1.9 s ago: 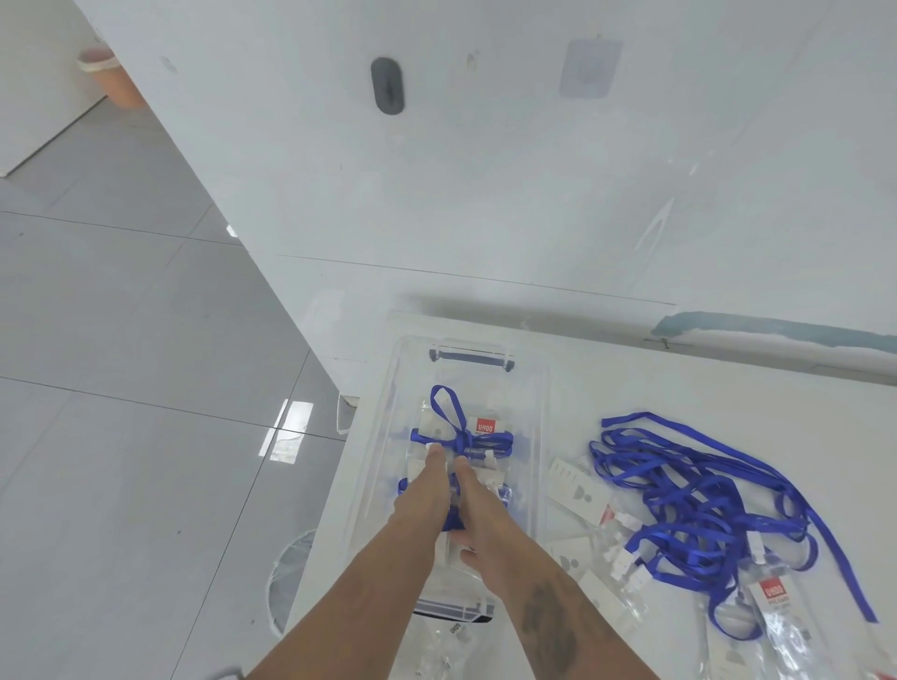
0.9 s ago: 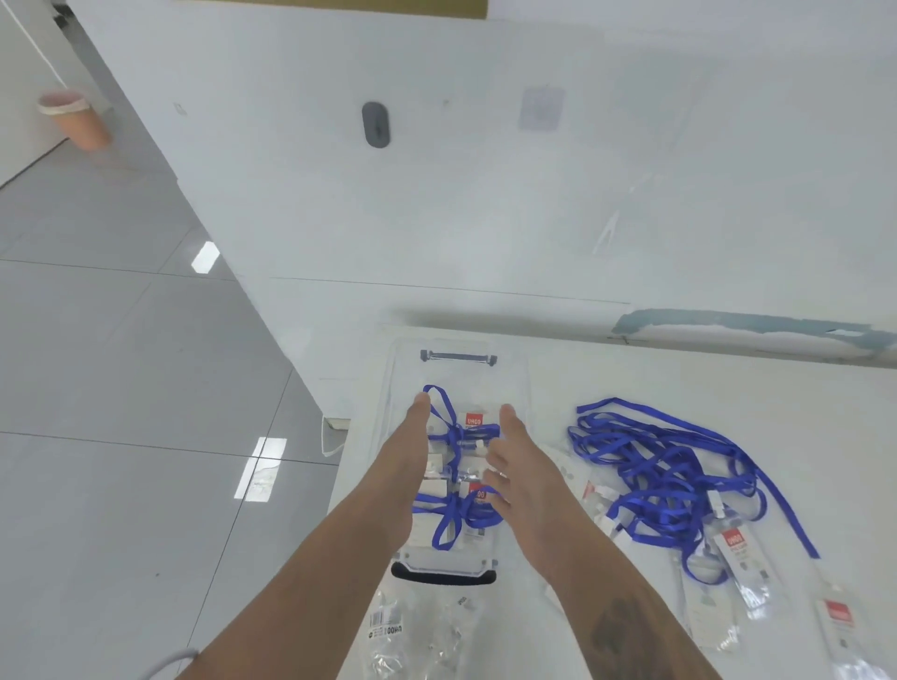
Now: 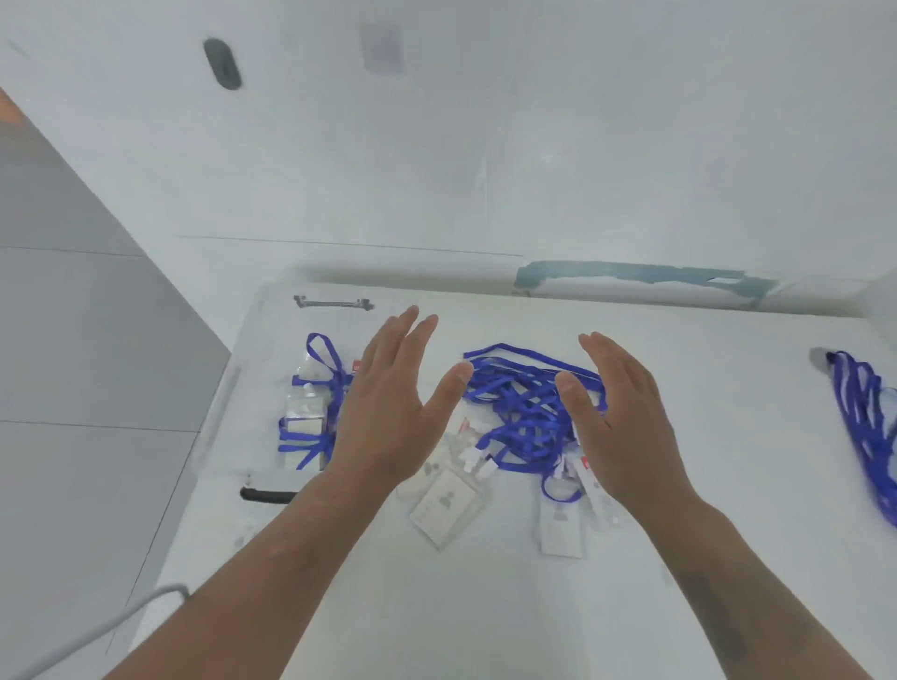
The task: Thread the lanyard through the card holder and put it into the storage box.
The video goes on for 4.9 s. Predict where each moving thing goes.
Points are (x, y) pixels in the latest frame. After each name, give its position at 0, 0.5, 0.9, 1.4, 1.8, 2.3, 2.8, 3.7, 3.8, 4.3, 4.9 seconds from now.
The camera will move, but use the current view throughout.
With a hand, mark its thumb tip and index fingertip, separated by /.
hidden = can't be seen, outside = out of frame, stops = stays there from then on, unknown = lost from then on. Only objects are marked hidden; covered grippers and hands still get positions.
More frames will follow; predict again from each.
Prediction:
red-logo card holder with blue lanyard: (598, 491) (598, 491) (605, 484) (629, 440) (622, 380) (605, 344) (627, 379) (606, 350) (586, 338) (591, 386) (608, 391)
left hand: (462, 363)/(432, 311) (588, 423)/(556, 385) (578, 463)/(559, 434) (620, 448)/(600, 451) (597, 379)/(597, 374) (583, 347)/(586, 346) (602, 372)/(607, 373) (580, 354)/(595, 352) (560, 348)/(569, 345) (558, 385)/(562, 381) (576, 400)/(586, 394)
right hand: (567, 375)/(580, 336) (647, 443)/(652, 419) (609, 471)/(619, 457) (648, 444)/(647, 451) (655, 410)/(665, 372) (605, 389)/(617, 411) (638, 334)/(639, 334) (624, 353)/(621, 353) (606, 362)/(606, 376) (611, 365)/(618, 365) (626, 331)/(594, 353)

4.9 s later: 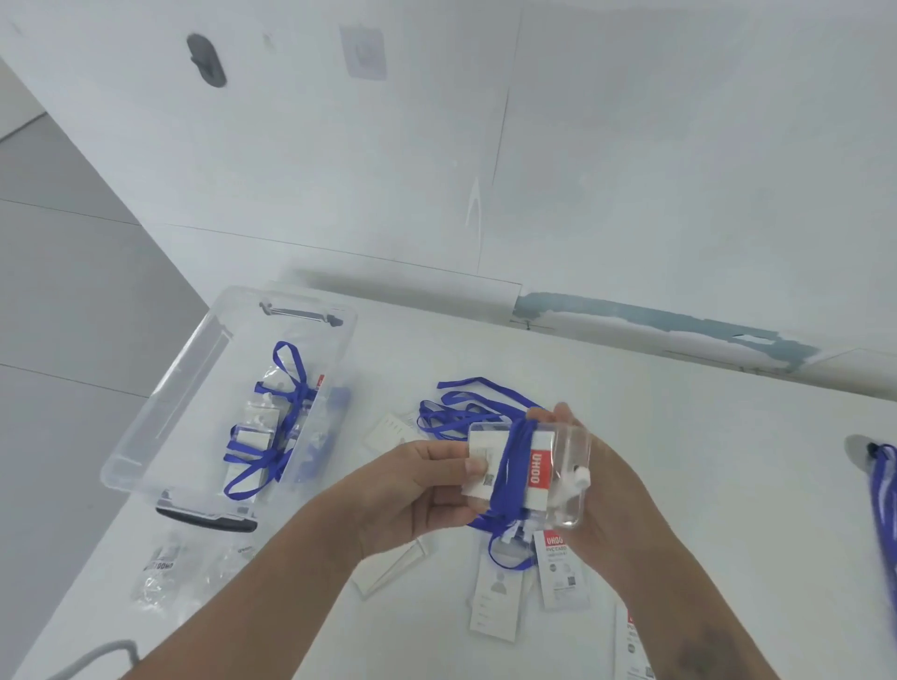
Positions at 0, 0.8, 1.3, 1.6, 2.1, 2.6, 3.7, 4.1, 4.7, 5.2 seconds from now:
red-logo card holder with blue lanyard: (523, 471) (548, 497) (433, 435) (305, 397) (258, 378) (301, 383) (323, 401) stops
left hand: (488, 474)/(498, 471) (543, 447)/(545, 441) (403, 403)/(410, 395) (272, 365)/(283, 360) (206, 317)/(223, 353) (262, 318)/(305, 362) (246, 283)/(267, 281) (386, 344)/(396, 326) (519, 507)/(511, 483) (535, 532)/(534, 519)
right hand: (545, 407)/(515, 423) (551, 447)/(548, 425) (467, 427)/(437, 440) (310, 381)/(270, 383) (274, 339)/(247, 360) (302, 326)/(316, 360) (296, 309)/(318, 302) (522, 406)/(522, 378) (571, 536)/(587, 512) (576, 539)/(580, 536)

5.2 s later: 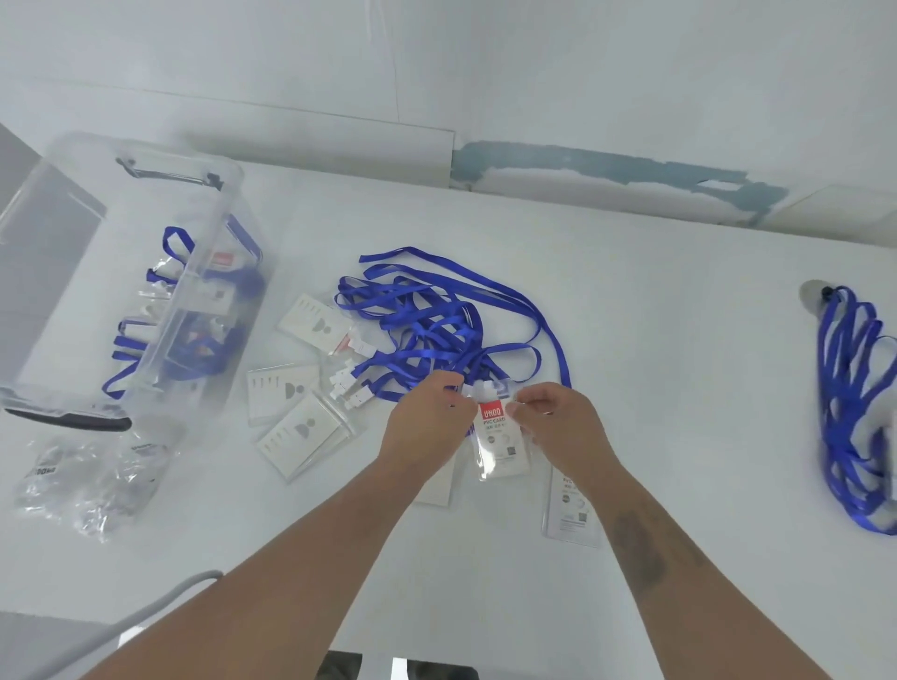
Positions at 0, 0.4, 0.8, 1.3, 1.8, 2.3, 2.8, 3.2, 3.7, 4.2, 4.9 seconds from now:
red-logo card holder with blue lanyard: (498, 435) (508, 363) (505, 316) (495, 289) (502, 346) (446, 331) (442, 275) (478, 402) (480, 344) (486, 370) (476, 291)
left hand: (466, 398)/(466, 387) (484, 357)/(486, 357) (480, 310)/(502, 287) (475, 275)/(482, 272) (475, 319)/(495, 319) (442, 316)/(452, 315) (420, 274)/(436, 269) (458, 366)/(472, 366) (447, 327)/(471, 323) (483, 327)/(484, 300) (438, 275)/(443, 255)
right hand: (510, 402)/(516, 399) (546, 367)/(544, 366) (540, 324)/(522, 311) (471, 345)/(479, 371) (523, 267)/(520, 269) (470, 330)/(454, 338) (460, 352)/(469, 389) (471, 344)/(483, 337) (561, 245)/(474, 285) (485, 325)/(476, 328) (531, 263)/(484, 270)

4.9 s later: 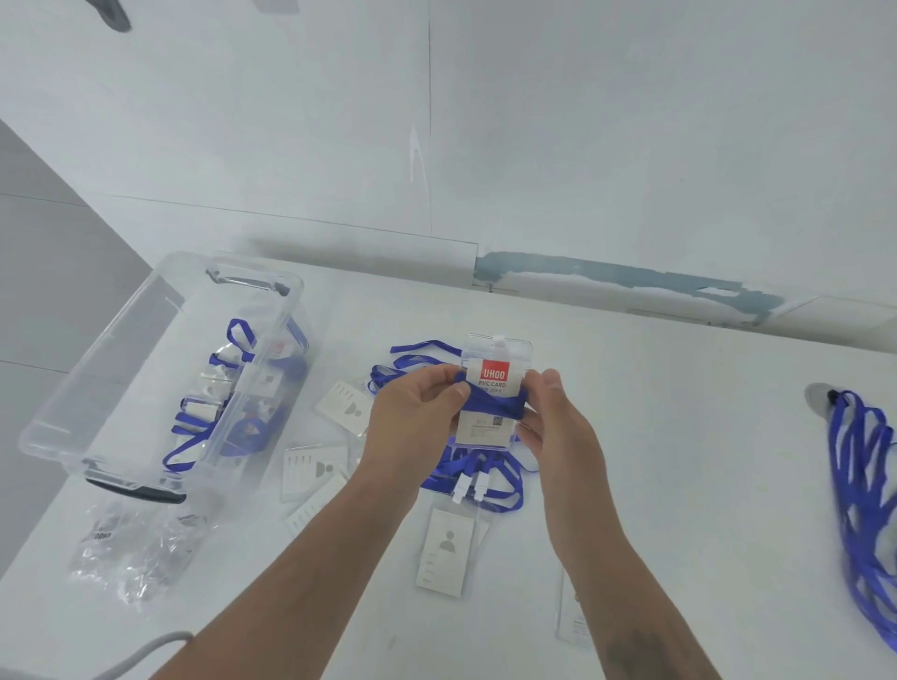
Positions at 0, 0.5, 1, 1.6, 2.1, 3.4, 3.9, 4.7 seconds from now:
red-logo card holder with blue lanyard: (491, 395) (452, 384) (213, 359) (180, 391) (226, 399) (230, 412) stops
left hand: (459, 382)/(463, 366) (423, 350)/(449, 362) (139, 276)/(239, 334) (123, 312)/(200, 362) (185, 327)/(230, 353) (130, 301)/(127, 320) (255, 327)/(281, 331) (425, 509)/(426, 485)
right hand: (537, 376)/(498, 380) (482, 372)/(452, 374) (227, 337)/(193, 340) (183, 353)/(160, 366) (232, 345)/(231, 364) (219, 348)/(219, 344) (467, 423)/(443, 420) (462, 517)/(482, 497)

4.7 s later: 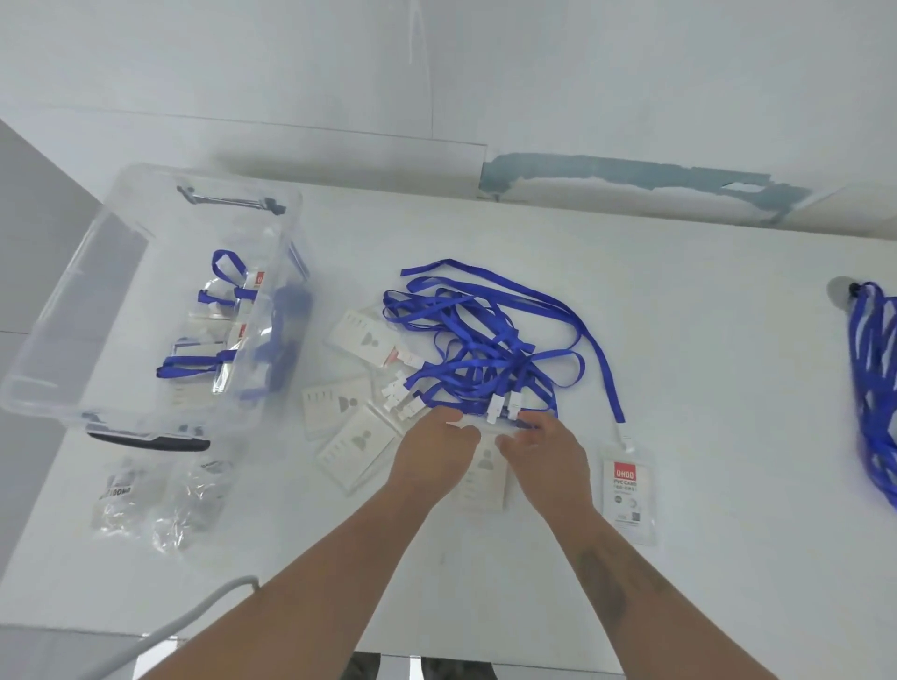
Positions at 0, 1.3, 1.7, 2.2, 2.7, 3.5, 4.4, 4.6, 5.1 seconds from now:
portrait-icon card holder with blue lanyard: (485, 470) (508, 310) (512, 380) (475, 320) (474, 271) (507, 367) (499, 342) (498, 344) (434, 289)
left hand: (466, 433)/(460, 410) (483, 300)/(485, 304) (491, 354)/(489, 357) (452, 307)/(450, 308) (439, 268)/(448, 270) (483, 344)/(480, 349) (488, 313)/(484, 297) (481, 319)/(485, 307) (394, 283)/(399, 264)
right hand: (501, 437)/(518, 417) (482, 371)/(486, 407) (535, 316)/(538, 322) (485, 346)/(484, 365) (495, 314)/(488, 334) (481, 293)/(497, 306) (499, 307)/(478, 303) (503, 305)/(496, 291) (472, 260)/(440, 273)

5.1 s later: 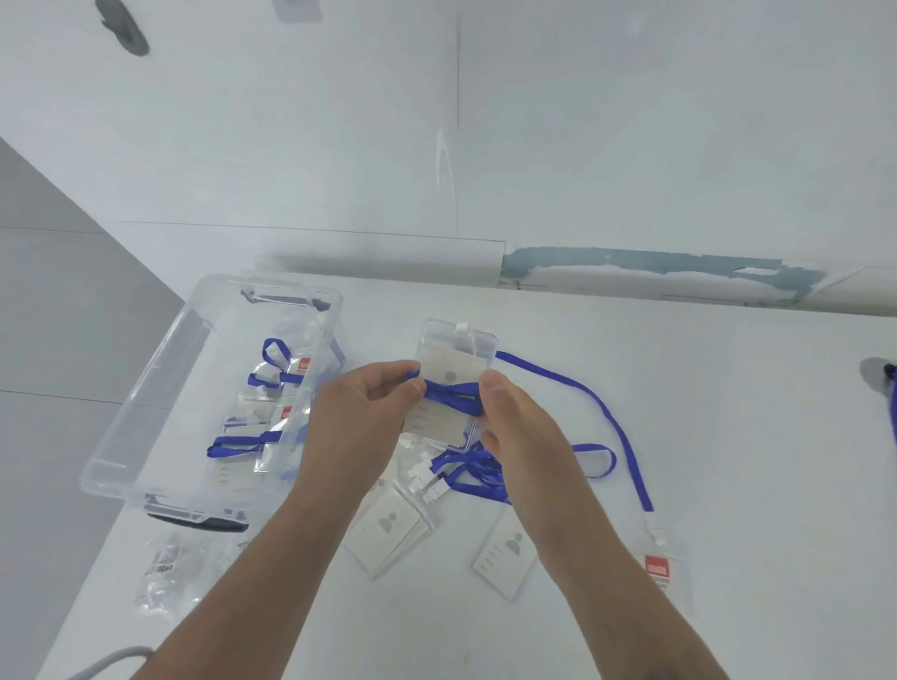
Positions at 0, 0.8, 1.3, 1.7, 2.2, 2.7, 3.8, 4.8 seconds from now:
portrait-icon card holder with blue lanyard: (451, 387) (189, 385) (240, 430) (252, 453) (271, 466) stops
portrait-icon card holder with blue lanyard: (506, 554) (506, 554) (506, 554) (506, 554) (506, 554) hidden (514, 550) (525, 515)
left hand: (416, 381)/(421, 364) (131, 327)/(159, 371) (207, 369)/(213, 422) (242, 379)/(238, 447) (236, 373)/(253, 418) (160, 292)/(197, 303) (504, 526)/(488, 492) (522, 521)/(510, 497)
right hand: (482, 368)/(457, 374) (202, 343)/(205, 358) (246, 367)/(253, 399) (253, 377)/(258, 415) (247, 356)/(278, 397) (260, 327)/(302, 329) (534, 511)/(550, 497) (556, 484)/(554, 493)

